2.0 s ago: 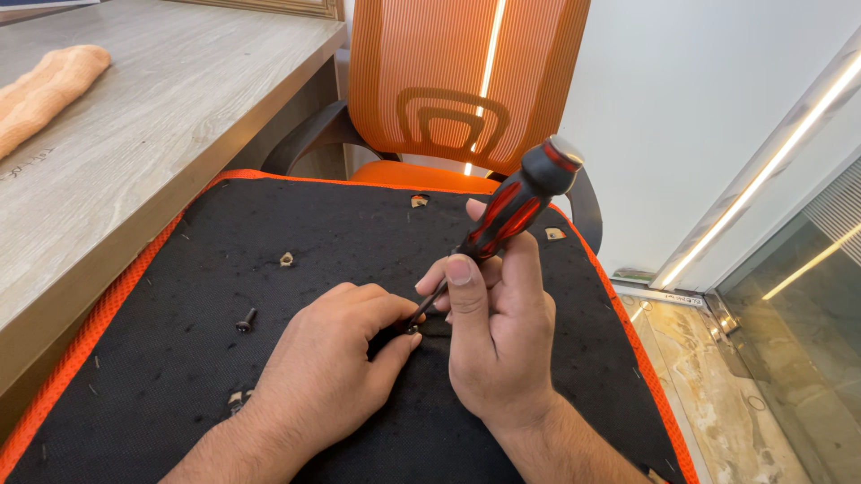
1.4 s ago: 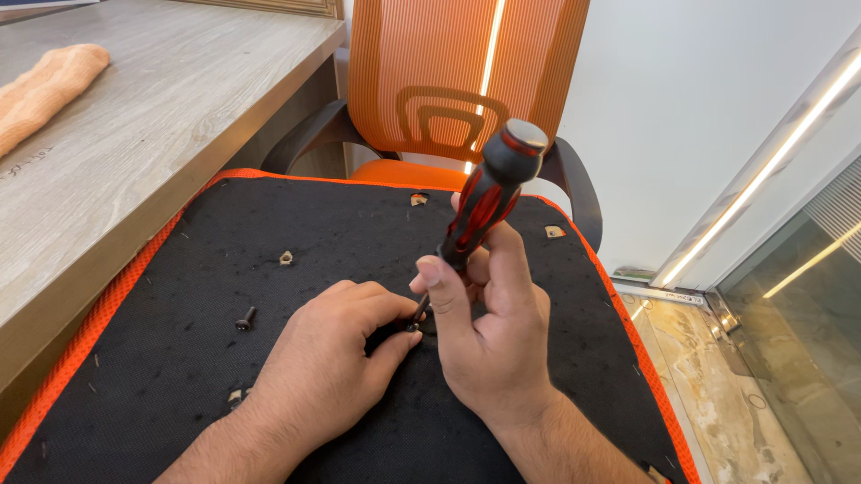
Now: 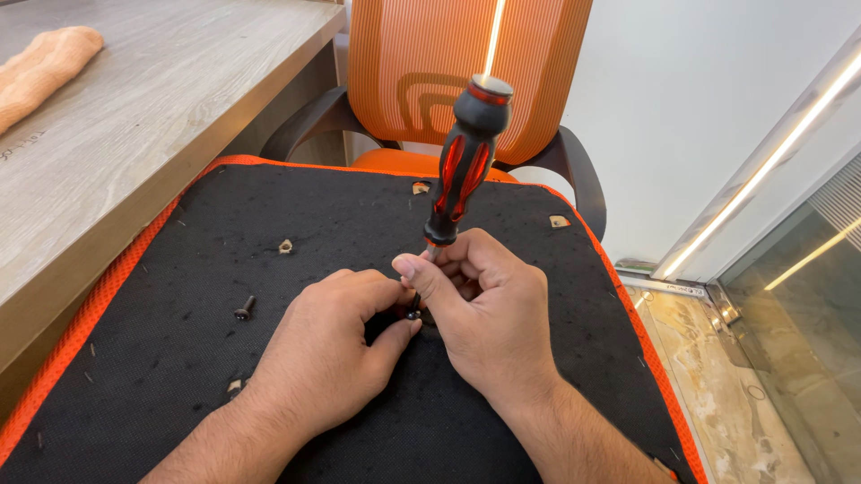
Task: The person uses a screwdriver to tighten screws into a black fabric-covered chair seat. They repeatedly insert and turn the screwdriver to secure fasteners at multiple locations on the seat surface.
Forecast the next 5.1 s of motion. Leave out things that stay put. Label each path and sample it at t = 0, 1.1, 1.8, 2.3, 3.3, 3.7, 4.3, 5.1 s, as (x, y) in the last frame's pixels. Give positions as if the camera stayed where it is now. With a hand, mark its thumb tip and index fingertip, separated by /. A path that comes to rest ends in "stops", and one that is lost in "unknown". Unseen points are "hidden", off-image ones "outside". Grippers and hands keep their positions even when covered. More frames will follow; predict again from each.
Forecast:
red and black screwdriver: (452, 204) (459, 203) (469, 207) (525, 219) (497, 221) (503, 219) (486, 232) (484, 228)
black metal bolt: (413, 315) (406, 311) (409, 307) (389, 288) (391, 289) (393, 290) (386, 286) (385, 293)
left hand: (413, 328)/(407, 306) (416, 325)/(408, 297) (408, 321)/(412, 285) (391, 298)/(393, 274) (394, 298)/(393, 274) (395, 298)/(394, 272) (390, 292)/(389, 271) (390, 298)/(390, 277)
right hand: (409, 261)/(417, 268) (418, 258)/(410, 254) (417, 252)/(421, 254) (464, 225)/(480, 203) (447, 237)/(462, 211) (467, 230)/(464, 206) (468, 226)/(462, 207) (456, 226)/(454, 212)

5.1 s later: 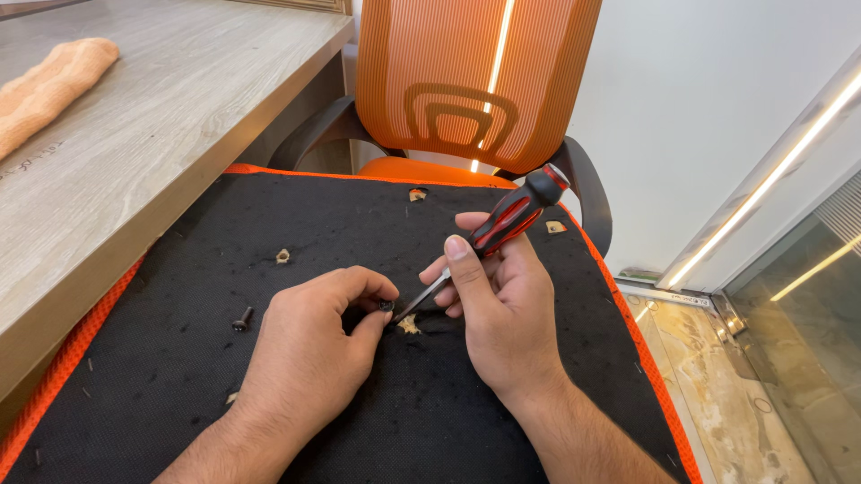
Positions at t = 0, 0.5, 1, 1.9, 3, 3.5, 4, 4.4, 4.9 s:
red and black screwdriver: (484, 243) (481, 243) (509, 234) (500, 240) (513, 241) (516, 240) (517, 239) (513, 235) (506, 237)
black metal bolt: (386, 307) (384, 306) (391, 301) (394, 306) (405, 318) (407, 319) (403, 313) stops
left hand: (392, 311)/(391, 291) (387, 313)/(391, 287) (386, 308)/(379, 257) (396, 314)/(391, 291) (408, 329)/(409, 303) (409, 332)/(413, 304) (410, 326)/(414, 293) (407, 326)/(413, 292) (409, 326)/(400, 268)
right hand: (456, 242)/(455, 227) (457, 247)/(451, 220) (490, 226)/(492, 214) (469, 237)/(474, 233) (491, 232)/(488, 216) (498, 230)/(491, 217) (493, 234)/(494, 210) (485, 234)/(488, 207) (473, 235)/(475, 210)

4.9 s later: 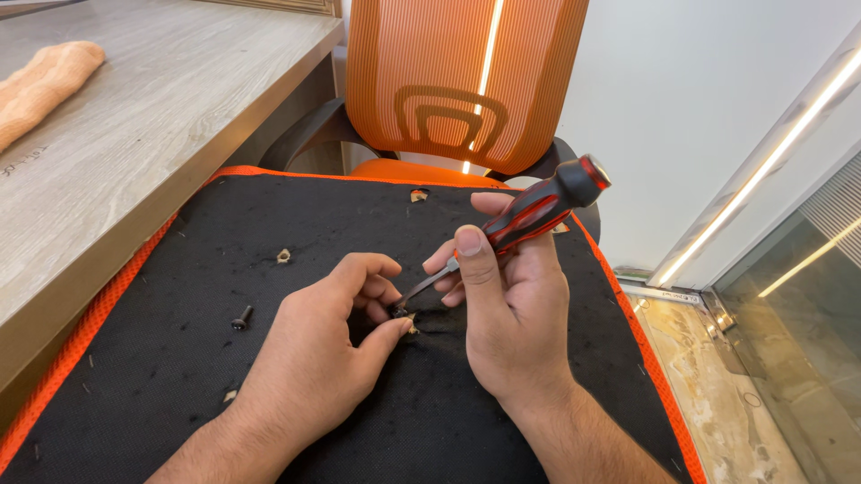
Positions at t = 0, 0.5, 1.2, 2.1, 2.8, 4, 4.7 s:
left hand: (407, 324)/(398, 266) (390, 318)/(374, 270) (412, 327)/(397, 296) (414, 334)/(403, 303) (414, 332)/(403, 306) (416, 331)/(412, 299) (415, 333)/(410, 296)
right hand: (470, 232)/(472, 207) (480, 229)/(484, 208) (475, 232)/(477, 212) (480, 233)/(490, 200) (472, 241)/(487, 195) (479, 264)/(491, 193) (467, 239)/(486, 188)

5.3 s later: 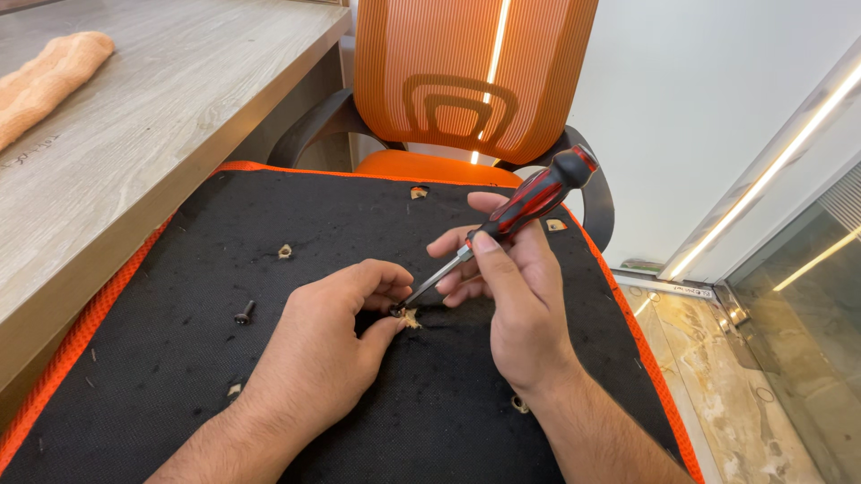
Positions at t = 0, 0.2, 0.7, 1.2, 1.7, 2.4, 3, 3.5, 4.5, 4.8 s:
red and black screwdriver: (495, 229) (488, 220) (481, 213) (450, 210) (475, 221) (501, 223) (481, 215) (484, 214) (499, 223) (478, 217)
right hand: (482, 226)/(476, 207) (469, 227)/(466, 214) (453, 232)/(449, 217) (411, 262)/(409, 261) (409, 265)/(414, 273) (442, 255)/(430, 248) (433, 251)/(426, 253) (435, 252)/(429, 252) (438, 254)/(428, 251) (431, 257)/(425, 262)

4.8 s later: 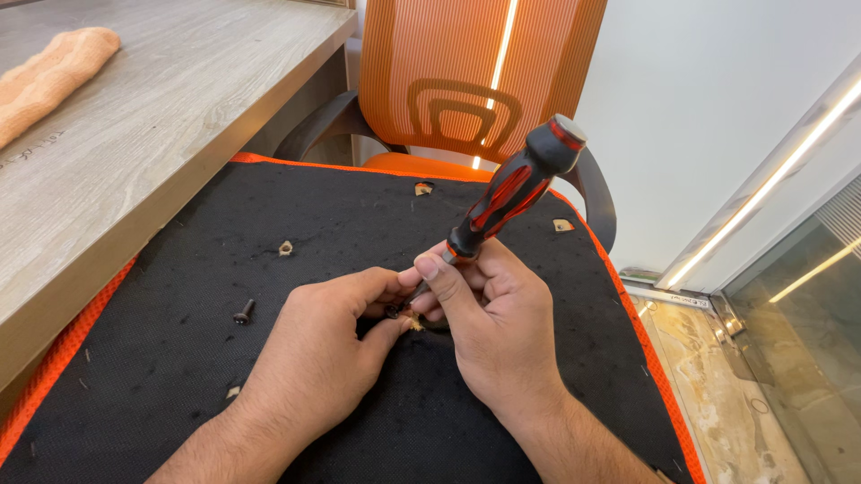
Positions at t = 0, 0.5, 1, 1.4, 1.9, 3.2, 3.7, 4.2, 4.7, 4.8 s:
red and black screwdriver: (482, 223) (488, 224) (484, 224) (482, 223) (478, 215) (473, 226) (497, 234) (541, 241) (545, 237) (541, 231)
black metal bolt: (393, 312) (391, 311) (395, 312) (392, 312) (392, 315) (394, 314) (394, 310) (388, 290) (329, 246) (319, 245)
left hand: (412, 323)/(417, 280) (408, 320)/(407, 269) (404, 322)/(410, 272) (402, 323)/(408, 270) (402, 322)/(408, 273) (405, 321)/(411, 278) (404, 319)/(410, 278) (392, 298)/(392, 279) (338, 253)/(330, 238) (334, 255)/(326, 235)
right hand: (434, 262)/(427, 267) (433, 261)/(427, 264) (430, 259)/(424, 266) (426, 263)/(417, 263) (431, 262)/(417, 258) (411, 273)/(419, 277) (429, 258)/(427, 272) (481, 238)/(491, 215) (527, 224)/(506, 219) (529, 222)/(507, 218)

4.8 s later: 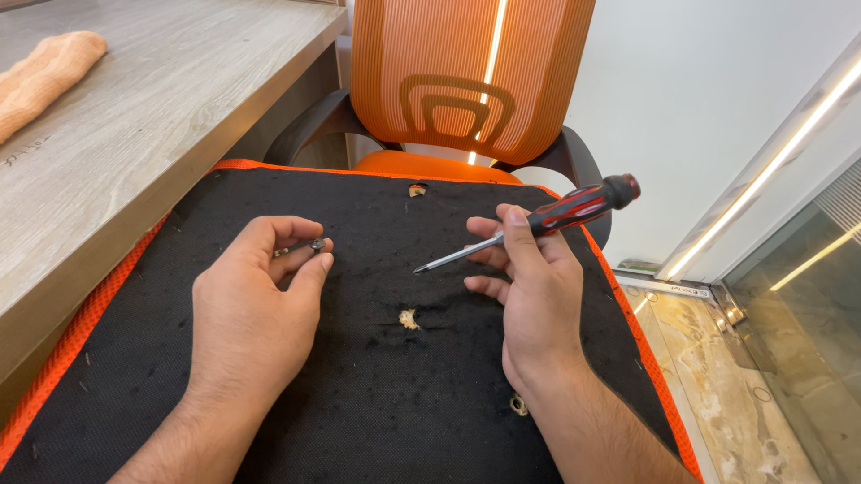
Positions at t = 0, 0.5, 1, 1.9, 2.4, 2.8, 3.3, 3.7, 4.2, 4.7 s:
red and black screwdriver: (533, 225) (504, 237) (494, 241) (493, 237) (473, 233) (458, 219) (499, 178) (505, 198) (515, 194) (424, 148)
black metal bolt: (309, 246) (225, 229) (276, 247) (281, 239) (285, 241) (291, 246) (302, 251) (309, 254) (315, 252) (336, 247)
black chair seat with orange trim: (382, 320) (382, 320) (382, 320) (382, 320) (382, 320) (385, 323) (389, 327) (399, 326) (403, 330) (424, 329)
left hand: (324, 256)/(316, 236) (238, 237)/(234, 225) (281, 254)/(276, 239) (289, 248)/(272, 235) (289, 251)/(276, 244) (292, 255)/(281, 245) (297, 265)/(288, 262) (317, 265)/(298, 258) (305, 261)/(307, 256) (340, 260)/(331, 239)
right hand: (521, 216)/(499, 213) (510, 212)/(488, 216) (506, 215)/(480, 221) (511, 212)/(478, 219) (483, 214)/(481, 213) (475, 196)/(465, 197) (516, 152)/(515, 160) (521, 172)/(518, 182) (524, 176)/(537, 178) (443, 131)/(450, 130)

